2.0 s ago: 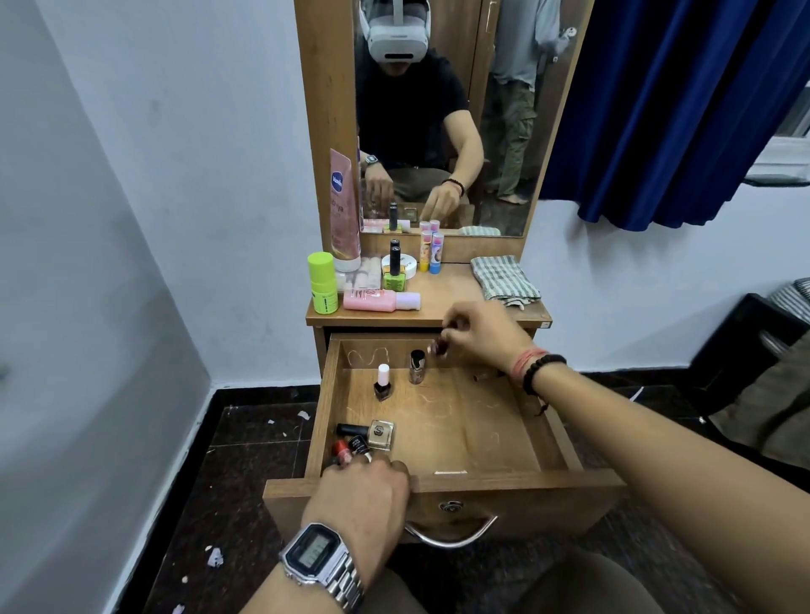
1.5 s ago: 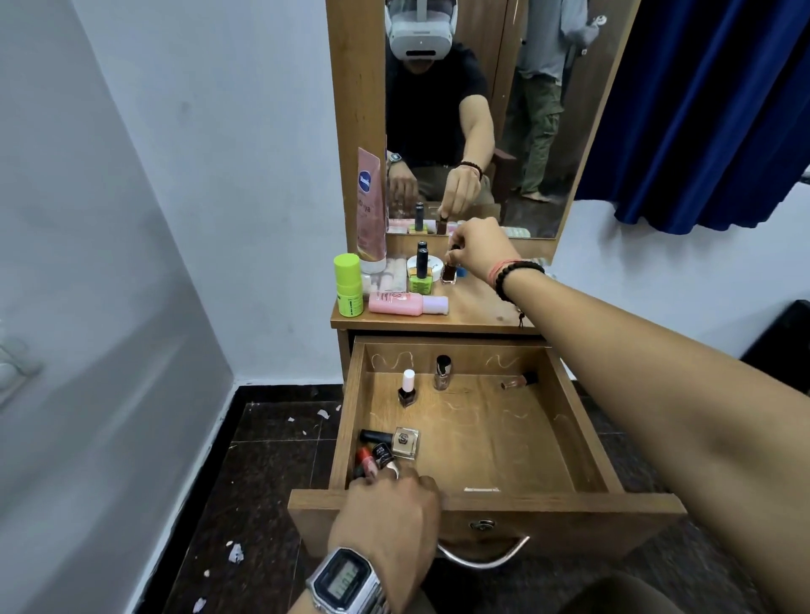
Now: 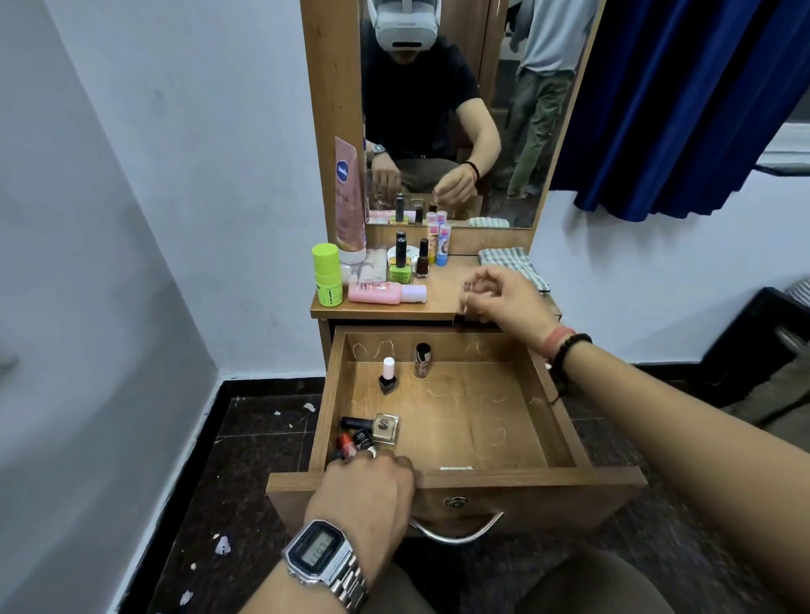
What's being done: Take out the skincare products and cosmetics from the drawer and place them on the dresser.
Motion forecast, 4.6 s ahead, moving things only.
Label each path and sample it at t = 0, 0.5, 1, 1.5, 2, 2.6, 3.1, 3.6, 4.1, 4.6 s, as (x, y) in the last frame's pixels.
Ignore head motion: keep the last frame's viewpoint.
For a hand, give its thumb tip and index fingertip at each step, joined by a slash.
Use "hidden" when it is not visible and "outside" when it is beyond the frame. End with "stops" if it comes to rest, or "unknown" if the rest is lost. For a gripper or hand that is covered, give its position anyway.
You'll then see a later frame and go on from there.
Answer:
slim lip gloss tube with black cap: (463, 305) (427, 264) (421, 267) stops
round shimmery nail polish with black cap: (423, 360) (423, 360) (423, 360) (423, 360) (426, 363) (434, 372) (511, 414) (538, 412) (480, 236) (469, 238)
left hand: (398, 468)/(397, 462) (404, 470)/(397, 463) (406, 470)/(397, 467) (399, 468)/(396, 462) (391, 464)/(396, 456) (391, 465)/(396, 460) (439, 473)/(430, 453) (529, 427)/(537, 384) (484, 253)/(481, 235) (466, 238)/(468, 227)
right hand: (463, 298)/(464, 290) (432, 259)/(428, 251) (428, 261)/(427, 248) (411, 342)/(414, 339) (430, 367)/(430, 361) (433, 377)/(429, 365) (512, 421)/(505, 396) (540, 427)/(553, 381) (513, 517)/(500, 440) (496, 548)/(494, 485)

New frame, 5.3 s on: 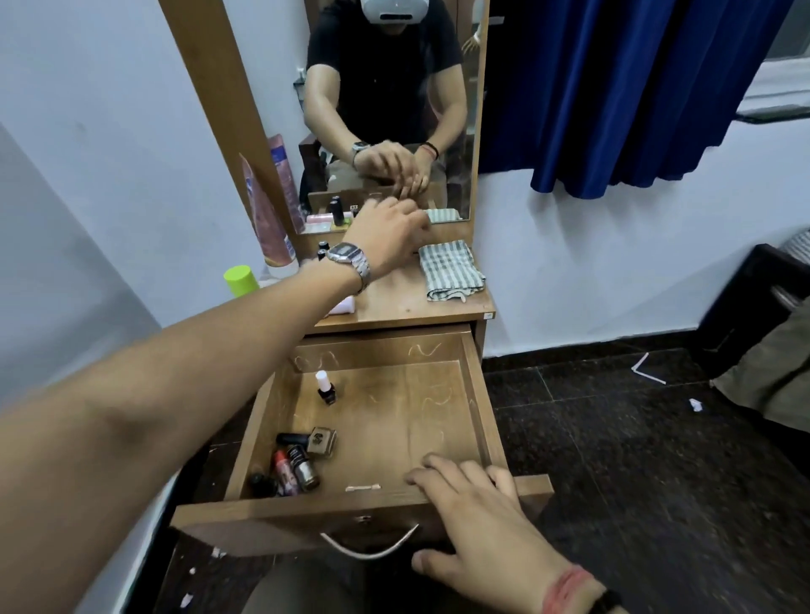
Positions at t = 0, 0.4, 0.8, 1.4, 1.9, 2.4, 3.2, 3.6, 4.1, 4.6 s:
dark nail polish with white cap: (325, 387) (325, 387) (357, 372) (377, 258) stops
square beige nail polish: (313, 441) (313, 441) (313, 441) (313, 441) (313, 441) (313, 441) (317, 442) (331, 423) (397, 279) (403, 262)
left hand: (418, 235)/(422, 224) (325, 385)/(337, 371) (352, 364)/(352, 363) (380, 240)/(378, 235) (379, 224)/(374, 221) (311, 417)/(305, 418) (286, 436)/(286, 434) (321, 413)/(323, 402) (400, 247)/(378, 248) (411, 234)/(388, 235)

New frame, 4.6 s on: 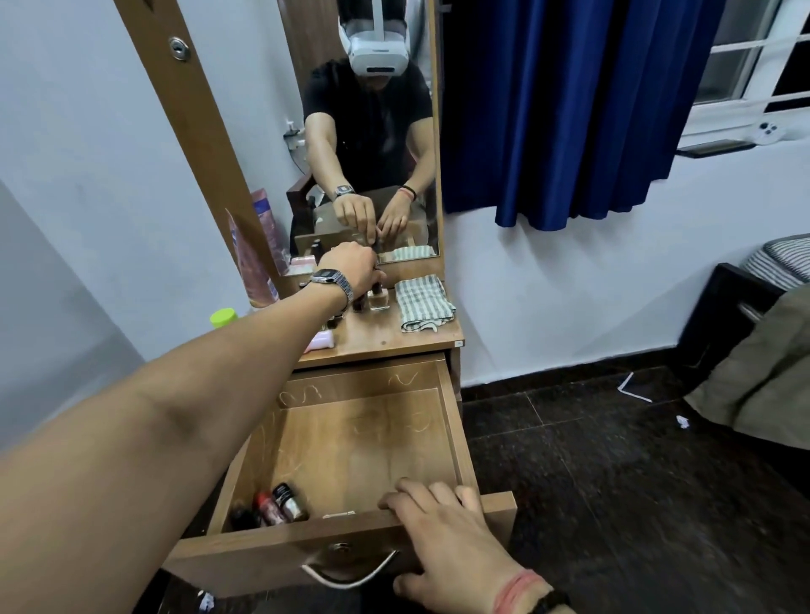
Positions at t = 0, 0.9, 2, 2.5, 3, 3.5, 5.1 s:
blue nail polish with black cap: (243, 518) (243, 518) hidden (277, 437) (336, 315) (348, 310) (348, 311)
left hand: (384, 272)/(363, 272) (397, 355)/(392, 356) (254, 510)/(253, 499) (276, 423)/(283, 414) (322, 298)/(336, 292) (337, 280)/(353, 279) (291, 496)/(304, 486)
right hand: (391, 568)/(373, 484) (374, 553)/(381, 542) (383, 585)/(370, 498) (383, 574)/(364, 491) (389, 569)/(366, 490) (386, 548)/(367, 485) (386, 580)/(371, 492)

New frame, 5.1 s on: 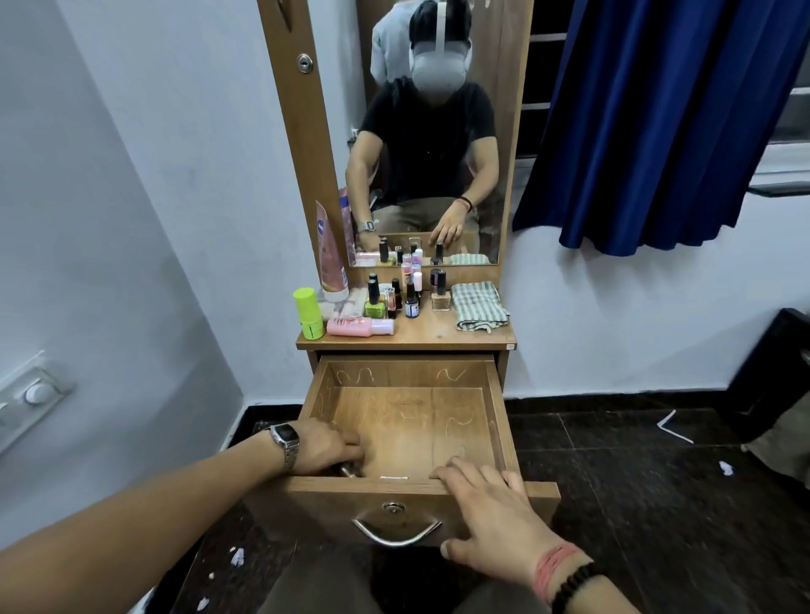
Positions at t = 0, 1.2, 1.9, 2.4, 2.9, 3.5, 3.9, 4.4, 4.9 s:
glitter nail polish with black cap: (348, 470) (398, 417) (440, 304) stops
pink lip balm with red cap: (334, 464) (334, 464) hidden hidden hidden hidden (429, 353) (412, 306) (417, 308)
left hand: (346, 460)/(357, 454) (403, 432)/(400, 406) (439, 308)/(437, 296) (410, 400)/(418, 400) (368, 483)/(369, 482) (436, 473)/(458, 477) (430, 354)/(440, 325) (416, 309)/(416, 286) (420, 308)/(422, 286)

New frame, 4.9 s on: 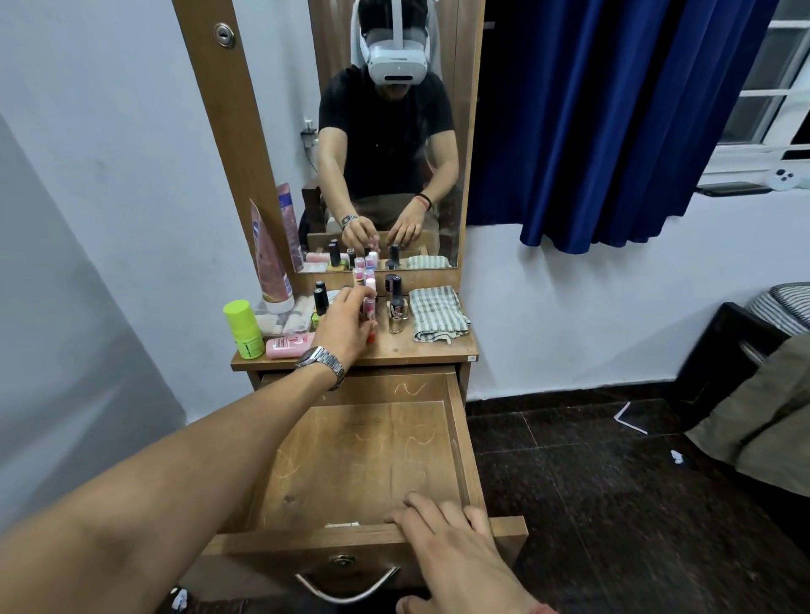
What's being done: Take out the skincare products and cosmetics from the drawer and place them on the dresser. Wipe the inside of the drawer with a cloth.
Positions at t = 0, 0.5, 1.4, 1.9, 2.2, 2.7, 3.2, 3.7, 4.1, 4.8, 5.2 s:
green checked cloth: (438, 313) (438, 313) (438, 313) (438, 313) (438, 313) (435, 308) (414, 431) (325, 448) (289, 451) (353, 423) (303, 482)

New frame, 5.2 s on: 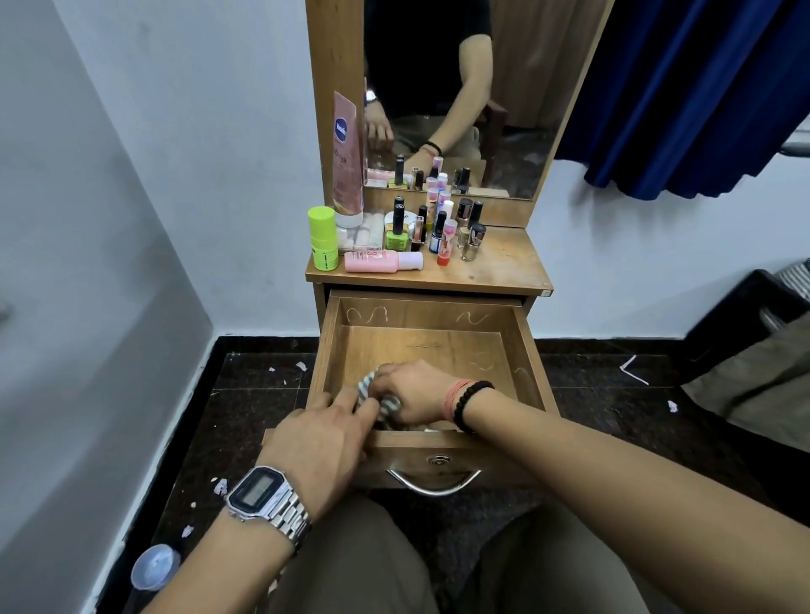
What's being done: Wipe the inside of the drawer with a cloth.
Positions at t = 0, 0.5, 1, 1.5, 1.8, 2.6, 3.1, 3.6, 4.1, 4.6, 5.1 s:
green checked cloth: (377, 392) (474, 361) (434, 389) (463, 323) (425, 322) (406, 323) (361, 346) (369, 330) (358, 319) (372, 344) (369, 317)
left hand: (376, 428)/(382, 395) (375, 432)/(379, 402) (378, 433)/(382, 401) (374, 428)/(384, 397) (369, 419)/(378, 398) stops
right hand: (382, 410)/(371, 401) (487, 368)/(482, 355) (441, 397)/(438, 384) (466, 318)/(487, 317) (422, 317)/(440, 315) (406, 318)/(423, 313) (353, 338)/(363, 328) (375, 353)/(368, 328) (363, 330)/(355, 315) (374, 353)/(369, 326) (382, 330)/(364, 309)

